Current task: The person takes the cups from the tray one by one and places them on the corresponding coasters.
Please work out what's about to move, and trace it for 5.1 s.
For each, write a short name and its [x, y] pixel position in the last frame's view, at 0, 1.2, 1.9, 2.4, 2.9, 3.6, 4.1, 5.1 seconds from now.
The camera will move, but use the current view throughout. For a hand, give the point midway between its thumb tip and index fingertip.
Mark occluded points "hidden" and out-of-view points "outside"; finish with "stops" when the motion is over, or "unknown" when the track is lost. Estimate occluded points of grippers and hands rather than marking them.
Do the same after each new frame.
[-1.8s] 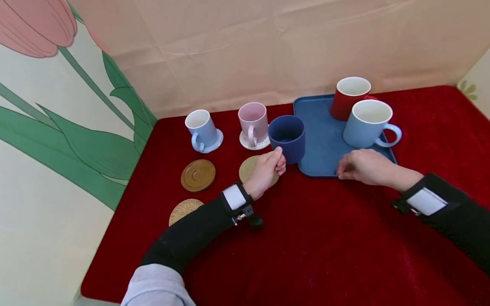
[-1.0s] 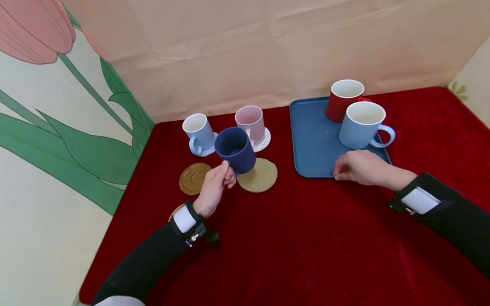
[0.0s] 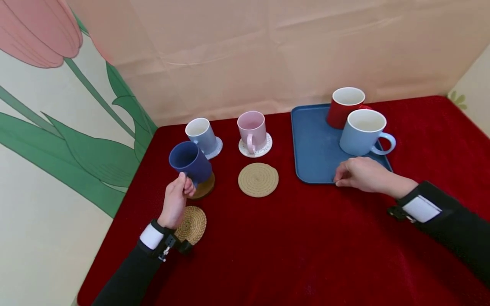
dark blue mug: [191, 162] [192, 172] stops
left hand: [197, 180] [199, 187] [198, 187] [200, 188] [191, 181] [212, 155] [270, 167] [277, 170]
right hand: [349, 184] [348, 184] [349, 184] [349, 184] [349, 185] [349, 184] [348, 182] [378, 121]

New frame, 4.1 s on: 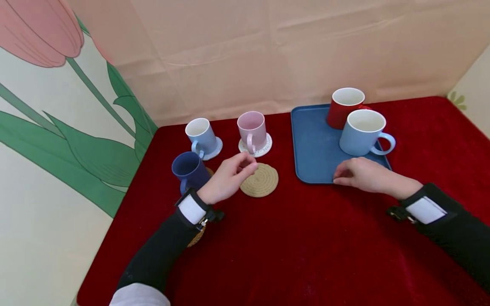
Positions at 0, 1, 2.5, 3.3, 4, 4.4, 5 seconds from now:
large light blue mug: [363, 133] [361, 132] [333, 146] [326, 149] [323, 153] [318, 154] [317, 156]
left hand: [270, 167] [277, 170] [275, 171] [278, 173] [279, 174] [280, 174] [299, 169]
right hand: [348, 181] [378, 121] [347, 136] [350, 147] [348, 173] [328, 177] [329, 177]

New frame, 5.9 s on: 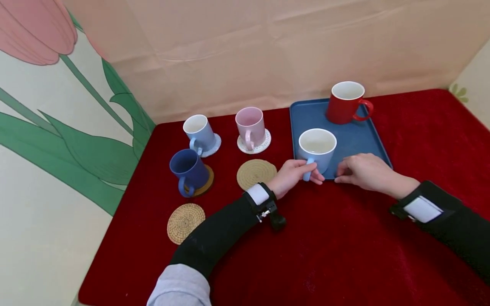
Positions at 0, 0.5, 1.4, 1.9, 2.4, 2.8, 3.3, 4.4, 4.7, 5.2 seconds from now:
large light blue mug: [317, 150] [317, 151] [308, 150] [276, 151] [258, 157] [253, 160] stops
left hand: [332, 169] [327, 168] [317, 171] [288, 172] [271, 176] [267, 179] [268, 180] [270, 183] stops

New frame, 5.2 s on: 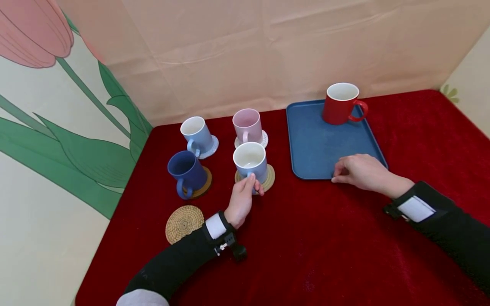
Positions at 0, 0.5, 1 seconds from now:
left hand: [270, 182] [270, 181] [244, 166]
right hand: [347, 181] [348, 180] [370, 139]

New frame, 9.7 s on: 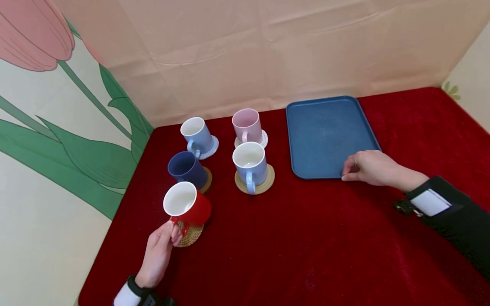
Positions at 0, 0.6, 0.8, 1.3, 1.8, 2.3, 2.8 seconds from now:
red mug with white interior: [188, 204] [183, 214] [178, 216] [172, 216] stops
left hand: [185, 230] [181, 240] [179, 242] [174, 242] [175, 240] [180, 240] [179, 242]

